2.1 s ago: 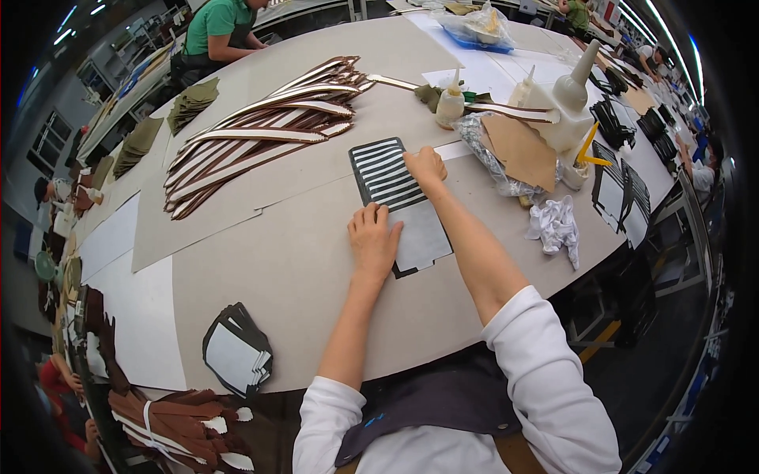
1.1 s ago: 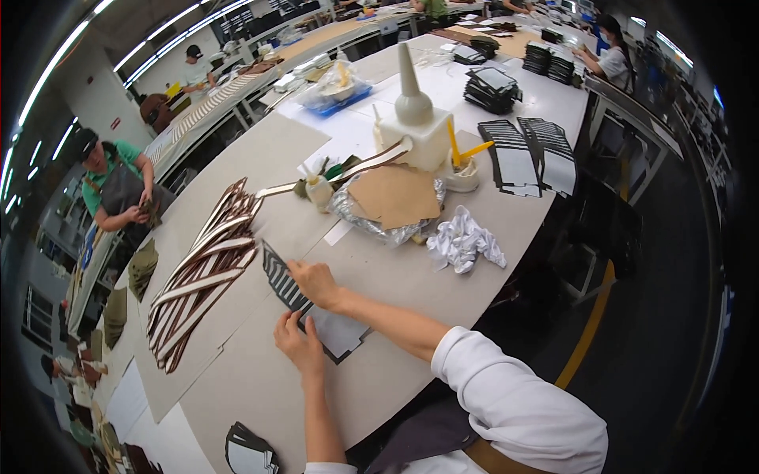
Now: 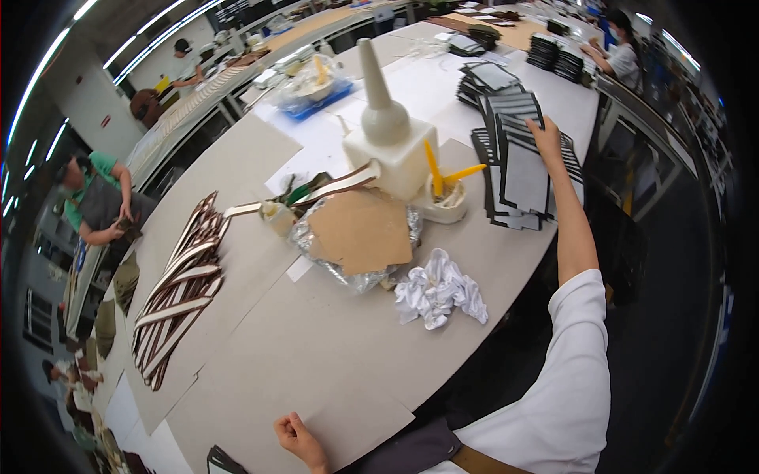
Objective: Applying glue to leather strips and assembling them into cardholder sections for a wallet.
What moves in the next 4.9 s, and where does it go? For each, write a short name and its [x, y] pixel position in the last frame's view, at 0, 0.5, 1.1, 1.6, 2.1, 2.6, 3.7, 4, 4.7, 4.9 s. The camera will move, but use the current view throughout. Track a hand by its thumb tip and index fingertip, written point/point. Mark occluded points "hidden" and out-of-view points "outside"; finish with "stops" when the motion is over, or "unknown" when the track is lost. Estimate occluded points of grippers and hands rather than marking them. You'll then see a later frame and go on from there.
fanned set of dark-edged grey panels: [519, 154] [512, 196] [512, 196] [512, 196] [512, 196] hidden hidden hidden hidden hidden
left hand: [290, 415]/[294, 423] [282, 436]/[288, 451] outside outside outside outside outside outside outside outside
right hand: [525, 118]/[532, 123] [511, 155]/[508, 171] outside outside outside outside outside outside outside outside

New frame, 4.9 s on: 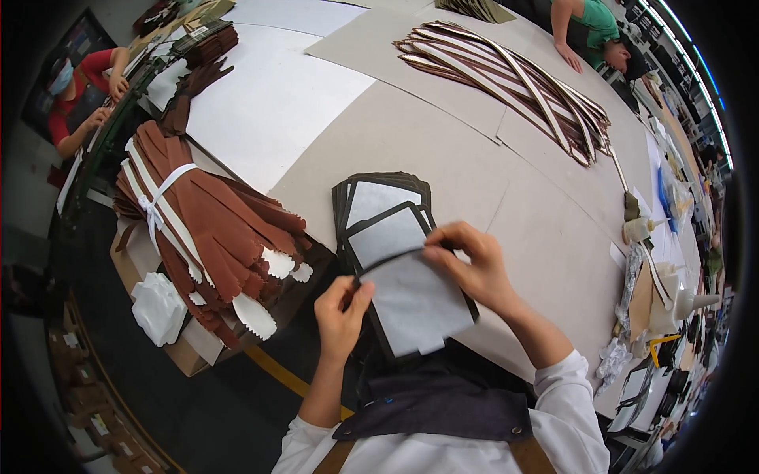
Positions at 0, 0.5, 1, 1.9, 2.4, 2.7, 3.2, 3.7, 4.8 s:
fanned set of dark-edged grey panels: [415, 301] [400, 262] [399, 257] [399, 258] [402, 273] [402, 265] [401, 264] [402, 265] [407, 271]
left hand: [370, 285]/[364, 288] [360, 255]/[354, 265] [362, 255]/[356, 264] [366, 256]/[356, 261] [365, 269]/[361, 281] [363, 261]/[359, 272] [367, 263]/[360, 273] [368, 260]/[361, 272] [374, 268]/[366, 281]
right hand: [428, 255]/[430, 244] [410, 220]/[410, 210] [406, 217]/[399, 207] [414, 232]/[420, 222] [423, 248]/[429, 251] [422, 234]/[429, 242] [421, 227]/[426, 224] [413, 213]/[410, 202] [431, 237]/[433, 233]

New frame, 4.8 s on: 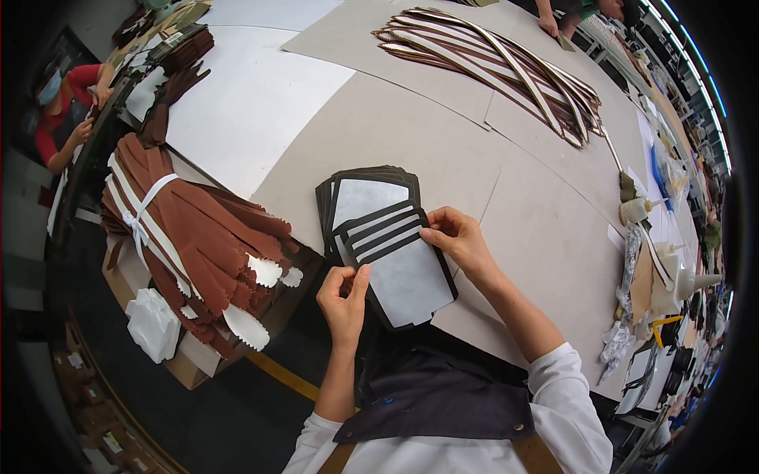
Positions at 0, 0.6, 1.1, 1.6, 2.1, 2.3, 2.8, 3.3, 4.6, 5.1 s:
fanned set of dark-edged grey panels: [400, 267] [401, 268] [401, 272] [391, 282] [387, 282] [387, 282] [385, 281] [385, 280] [398, 274] [402, 274]
left hand: [365, 267]/[358, 280] [365, 264]/[358, 277] [366, 262]/[357, 269] [357, 282]/[349, 293] [354, 277]/[348, 288] [352, 278]/[347, 287] [353, 277]/[347, 288] [356, 278]/[350, 285] [376, 282]/[353, 283] [379, 279]/[359, 285]
right hand: [422, 230]/[424, 226] [418, 214]/[419, 202] [420, 240]/[423, 234] [411, 256]/[416, 248] [411, 249]/[421, 253] [410, 250]/[420, 254] [408, 227]/[419, 225] [408, 245]/[418, 242] [417, 254]/[425, 254] [403, 210]/[408, 206]

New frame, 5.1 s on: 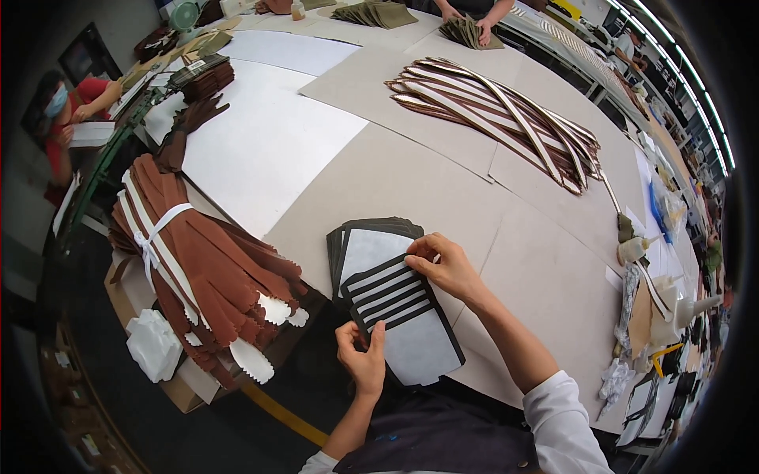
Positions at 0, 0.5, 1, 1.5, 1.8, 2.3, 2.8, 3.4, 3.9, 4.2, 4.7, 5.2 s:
fanned set of dark-edged grey panels: [406, 320] [405, 322] [402, 318] [401, 342] [514, 306] [568, 261] [577, 259] stops
left hand: [382, 324]/[362, 329] [382, 321]/[364, 326] [377, 319]/[358, 321] [362, 337]/[329, 318] [466, 306]/[460, 298] [555, 242]/[545, 238] [556, 257]/[551, 250] [346, 328]/[347, 322] [364, 321]/[346, 310] [363, 327]/[351, 319] [358, 315]/[352, 311] [353, 314]/[348, 311]
right hand: [408, 259]/[413, 255] [415, 278]/[421, 269] [411, 301]/[417, 298] [417, 339]/[420, 322] [523, 309]/[522, 300] [575, 255]/[578, 257] [579, 255]/[593, 246] [418, 288]/[421, 271] [407, 285]/[406, 265] [410, 285]/[407, 270] [409, 284]/[403, 270] [405, 290]/[392, 278]

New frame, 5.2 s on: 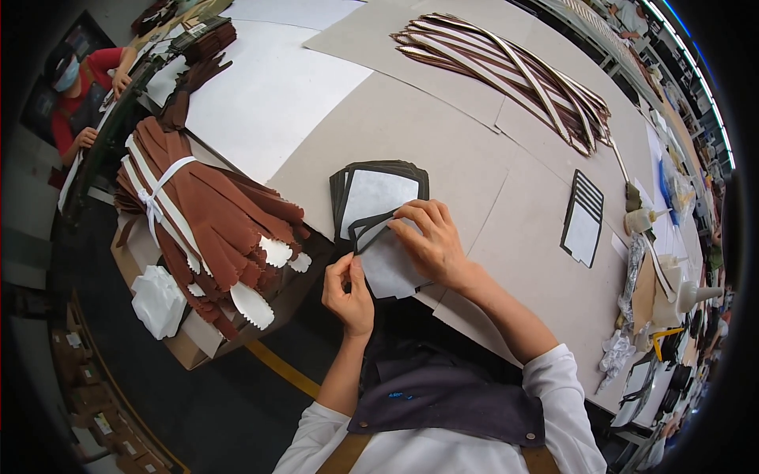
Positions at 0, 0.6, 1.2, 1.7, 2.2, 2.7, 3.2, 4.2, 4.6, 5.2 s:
small fanned set of dark-edged grey panels: [393, 257] [397, 260] [399, 254] [398, 254] [400, 257] [399, 280] [405, 286] [403, 274] [404, 275] [536, 270]
left hand: [356, 259]/[351, 256] [359, 277]/[363, 278] [361, 264]/[357, 273] [363, 262]/[355, 265] [362, 262]/[348, 258] [367, 278]/[359, 271] [355, 277]/[367, 276] [371, 277]/[376, 278] [375, 277]/[372, 276] [483, 254]/[481, 250]
right hand: [408, 235]/[395, 221] [427, 241]/[429, 226] [427, 239]/[429, 226] [418, 232]/[427, 227] [418, 229]/[427, 218] [427, 268]/[424, 256] [427, 265]/[430, 258] [421, 254]/[423, 247] [416, 254]/[423, 237] [526, 261]/[520, 265]

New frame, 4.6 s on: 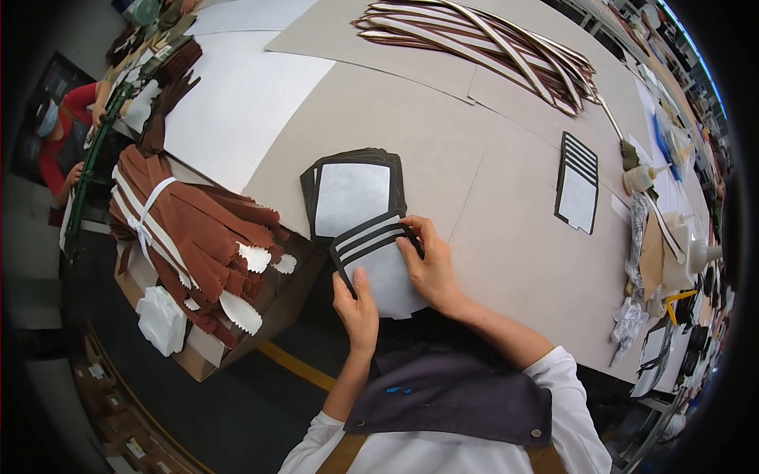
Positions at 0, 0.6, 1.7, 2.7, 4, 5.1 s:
small fanned set of dark-edged grey panels: [382, 267] [525, 246] [585, 217] [576, 214] stops
single dark-edged grey panel: hidden hidden hidden hidden [387, 242] [392, 281]
left hand: [360, 270]/[359, 269] [469, 233]/[469, 230] [551, 193]/[540, 196] [535, 211]/[526, 207] [349, 253]/[340, 245] [356, 269]/[346, 253]
right hand: [400, 242]/[406, 223] [518, 236]/[513, 240] [583, 211]/[591, 206] [582, 202]/[583, 197] [420, 215]/[424, 198] [436, 270]/[435, 263]

